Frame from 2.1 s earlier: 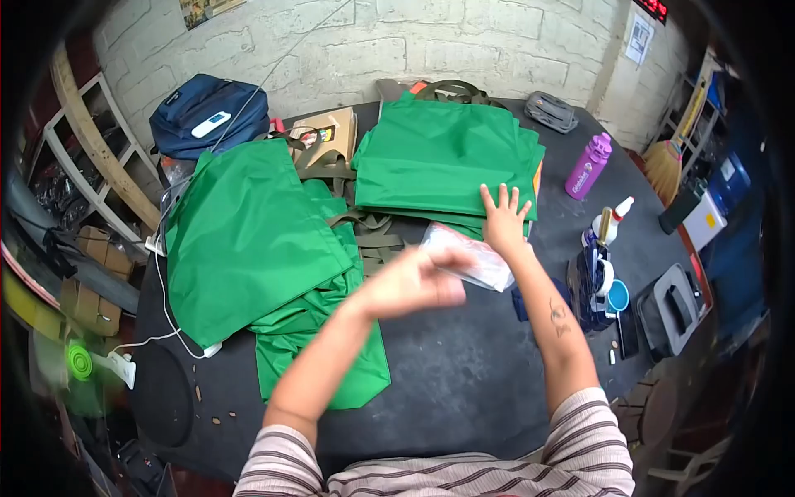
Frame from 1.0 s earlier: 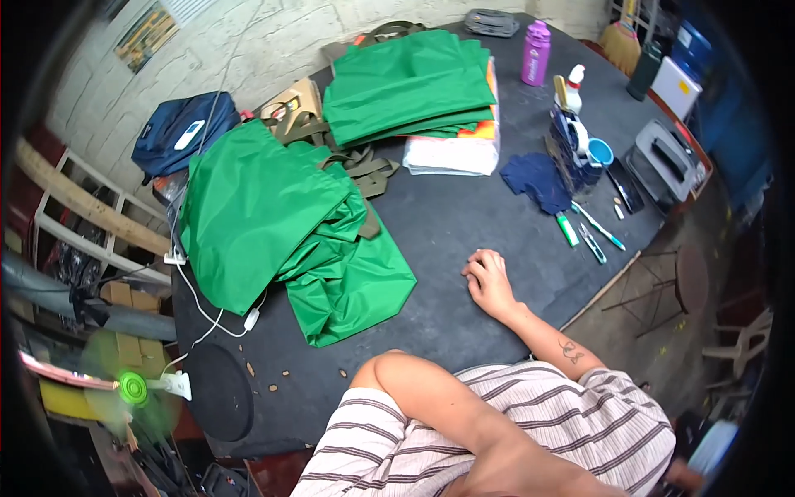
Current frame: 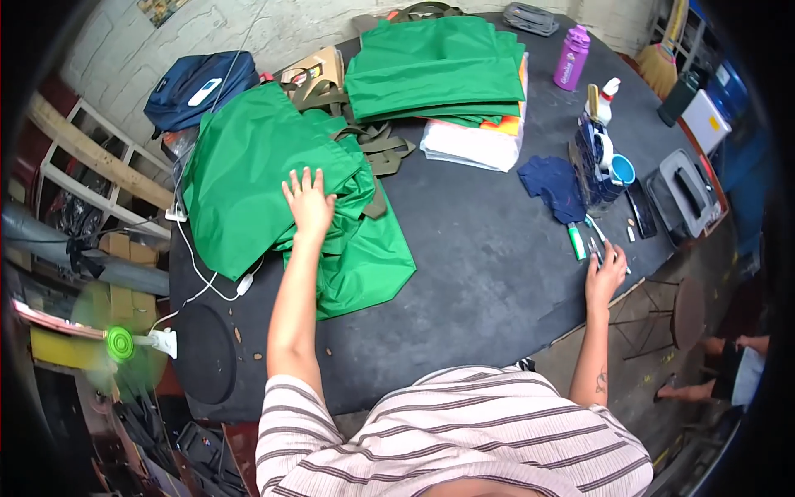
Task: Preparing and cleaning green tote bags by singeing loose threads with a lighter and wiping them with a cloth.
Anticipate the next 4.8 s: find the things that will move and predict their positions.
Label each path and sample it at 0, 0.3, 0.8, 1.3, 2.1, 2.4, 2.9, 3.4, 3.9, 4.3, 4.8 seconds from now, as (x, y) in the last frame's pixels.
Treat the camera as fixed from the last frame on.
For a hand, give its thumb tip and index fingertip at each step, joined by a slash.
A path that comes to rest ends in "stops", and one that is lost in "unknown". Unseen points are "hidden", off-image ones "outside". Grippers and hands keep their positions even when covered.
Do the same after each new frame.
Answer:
green tote bag with olive straps: (255, 174) (277, 158) (288, 182) (404, 186) (403, 208) (401, 196) stops
teal thread snips: (595, 251) (592, 254) (592, 256) (561, 253) (473, 271) (479, 232) (479, 224) (464, 242) (464, 240) (473, 222) (485, 212)
left hand: (327, 194)/(318, 171) (291, 147)/(297, 130) (296, 166)/(300, 161) (425, 281)/(438, 271) (430, 273)/(431, 264) (447, 282)/(449, 273) (439, 233)/(441, 226) (437, 227)/(441, 222) (438, 226)/(441, 221) (432, 244)/(430, 212) (457, 229)/(457, 234)
right hand: (597, 257)/(608, 242) (594, 262)/(603, 251) (595, 260)/(602, 252) (549, 245)/(557, 242) (483, 269)/(472, 262) (460, 227)/(470, 229) (467, 224)/(478, 213) (459, 240)/(463, 227) (460, 236)/(463, 229) (459, 220)/(469, 203) (472, 205)/(481, 194)

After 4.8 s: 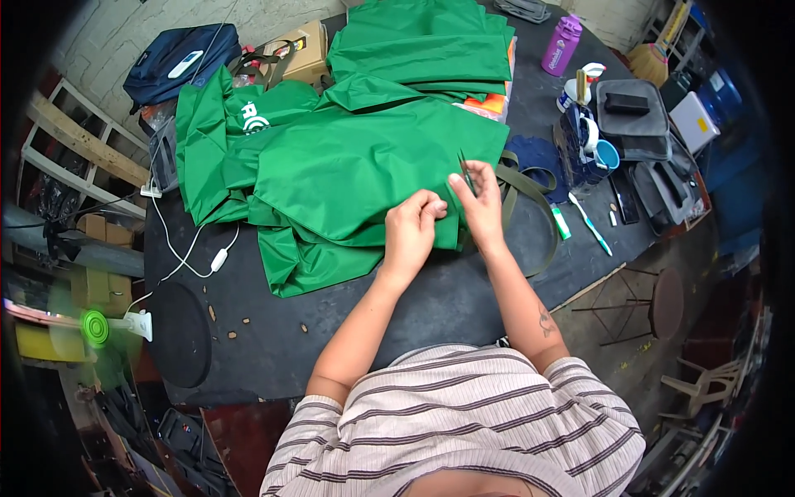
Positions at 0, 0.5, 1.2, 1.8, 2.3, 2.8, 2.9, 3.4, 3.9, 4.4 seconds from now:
teal thread snips: (468, 178) (483, 225) (495, 220) (485, 215) (563, 208) (589, 227) stops
green lighter: (560, 221) (560, 221) (560, 221) (560, 221) (563, 217) (565, 214) (563, 209) (465, 245) (459, 217) (452, 222)
left hand: (436, 201)/(437, 206) (442, 220)/(441, 207) (464, 198)/(459, 198) (463, 196)/(459, 197) (459, 236)/(440, 254) (425, 304)/(427, 315) (422, 298)/(420, 299) (430, 231)/(443, 242) (417, 184)/(435, 180) (416, 184)/(432, 187)
right hand: (453, 177)/(462, 167) (477, 229)/(485, 219) (483, 222)/(488, 218) (475, 217)/(482, 208) (551, 206)/(560, 200) (569, 217)/(574, 210) (569, 210)/(571, 203) (462, 246)/(455, 230) (447, 221)/(451, 207) (430, 221)/(441, 212)

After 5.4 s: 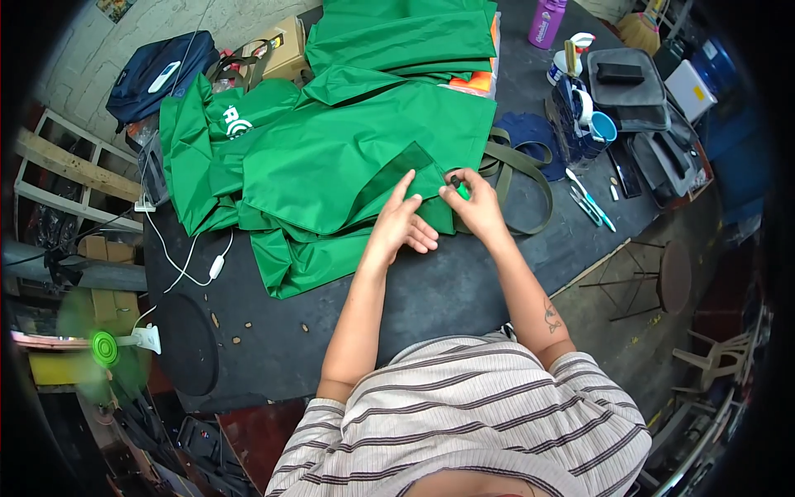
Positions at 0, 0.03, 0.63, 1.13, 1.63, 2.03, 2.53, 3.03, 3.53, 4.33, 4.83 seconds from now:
green tote bag with olive straps: (364, 152) (363, 152) (363, 150) (364, 151) (363, 150) (363, 149) (363, 149) (347, 161) (341, 161) (351, 164) (357, 170)
green lighter: (461, 189) (458, 190) (453, 205) (449, 199) (452, 216) (448, 217) (444, 218) (457, 199) (447, 94) (408, 95) (382, 96)
left hand: (414, 193)/(412, 173) (420, 198)/(413, 177) (413, 193)/(410, 180) (414, 195)/(411, 181) (407, 192)/(413, 179) (408, 199)/(424, 190) (408, 200)/(424, 191) (346, 238)/(348, 214) (327, 258)/(335, 243) (367, 255)/(371, 233) (357, 177)/(341, 138)
right hand: (447, 191)/(454, 177) (443, 195)/(449, 180) (440, 198)/(450, 195) (439, 195)/(450, 191) (437, 210)/(452, 202) (439, 215)/(450, 206) (433, 217)/(447, 207) (446, 227)/(448, 191) (429, 105)/(432, 107) (403, 33)/(419, 48) (376, 108)/(389, 100)

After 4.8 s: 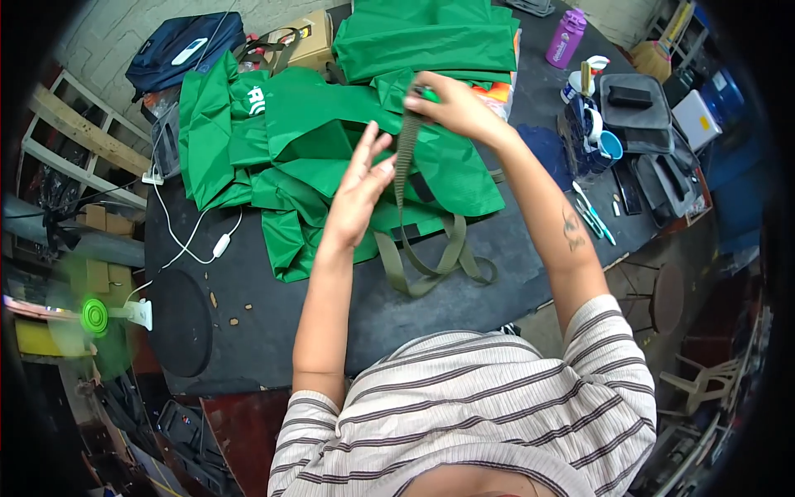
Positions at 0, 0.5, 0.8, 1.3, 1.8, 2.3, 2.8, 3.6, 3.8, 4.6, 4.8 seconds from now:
green tote bag with olive straps: (379, 162) (386, 153) (362, 150) (351, 161) (353, 157) stops
teal thread snips: (589, 220) (589, 220) (589, 220) (589, 220) (589, 220) (589, 220) (579, 214) (482, 187) (485, 189) (489, 183) (495, 176)
green lighter: (420, 91) (503, 160) (491, 142) (473, 137) (514, 180) (526, 198) stops
left hand: (387, 163)/(373, 126) (264, 121)/(259, 100) (244, 194)/(253, 169) (483, 208)/(480, 160) (439, 195)/(448, 157) (454, 194)/(463, 165) (446, 169)/(463, 161) (444, 164)/(464, 160) (444, 165)/(465, 160) (474, 172)/(475, 156) (474, 160)/(473, 158)
right hand: (408, 103)/(420, 98) (474, 170)/(481, 175) (457, 142)/(466, 157) (437, 141)/(456, 137) (468, 192)/(477, 186) (500, 211)/(515, 194) (578, 220)/(581, 216) (475, 196)/(478, 185) (477, 194)/(479, 186) (471, 189)/(487, 168) (484, 182)/(495, 170)

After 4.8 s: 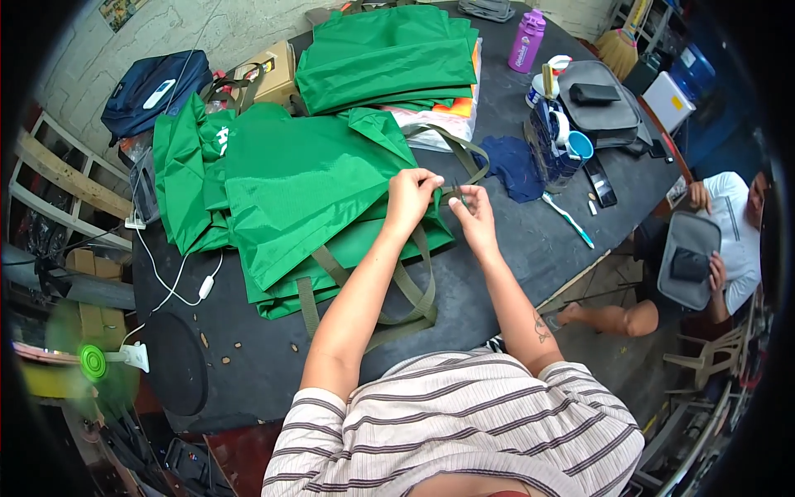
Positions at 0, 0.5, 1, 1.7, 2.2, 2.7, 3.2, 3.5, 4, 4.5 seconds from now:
teal thread snips: (460, 195) (448, 189) (462, 199) (470, 212) (494, 207) (502, 213) stops
green lighter: (487, 223) (487, 223) (487, 223) (487, 223) (487, 223) (466, 244) (464, 240) (455, 244) (428, 233) (424, 237)
left hand: (438, 182)/(437, 179) (433, 169)/(431, 178) (442, 179)/(439, 181) (433, 211)/(429, 186) (456, 222)/(457, 222) (424, 216)/(440, 215) (430, 218)/(438, 221) (433, 219)/(437, 206) (389, 193)/(416, 201) (387, 197)/(417, 205)
right hand: (452, 202)/(461, 187) (454, 194)/(458, 187) (442, 205)/(455, 199) (459, 208)/(468, 196) (479, 220)/(491, 217) (452, 244)/(469, 237) (451, 242)/(464, 236) (440, 242)/(454, 236) (408, 229)/(423, 227) (411, 232)/(420, 228)

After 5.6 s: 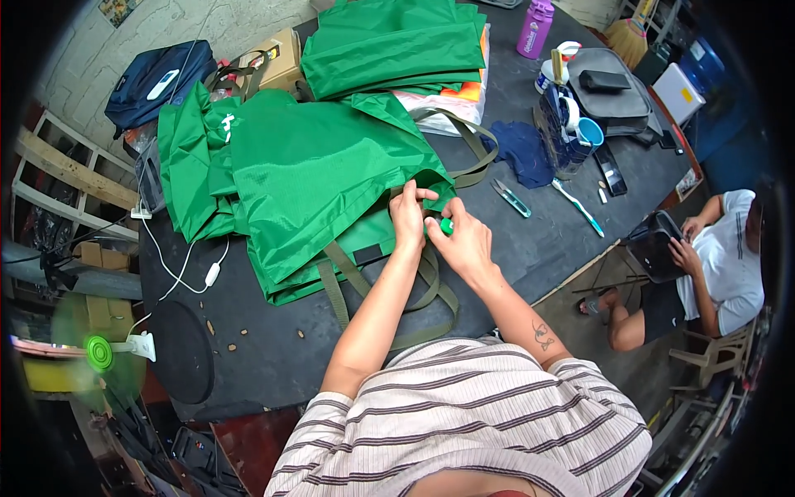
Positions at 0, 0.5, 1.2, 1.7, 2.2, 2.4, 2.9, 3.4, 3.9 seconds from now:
green tote bag with olive straps: (333, 180) (335, 181) (335, 180) (335, 180) (336, 178) (336, 183) (339, 181) (352, 190) (322, 191)
green lighter: (445, 225) (445, 226) (453, 219) (453, 221) (454, 219) (476, 215) (506, 214) hidden hidden
left hand: (410, 182)/(428, 197) (412, 186)/(434, 198) (444, 170)/(429, 183) (424, 189)/(426, 191) (428, 190)/(431, 188) (455, 210)/(441, 193) (372, 286)/(377, 254) (256, 275)/(249, 262) (252, 273)/(231, 247)
right hand: (431, 222)/(450, 214) (438, 224)/(451, 215) (437, 218)/(448, 183) (441, 219)/(462, 196) (444, 220)/(466, 196) (464, 208)/(482, 198) (464, 221)/(457, 213) (477, 206)/(481, 200) (474, 174)/(480, 176)

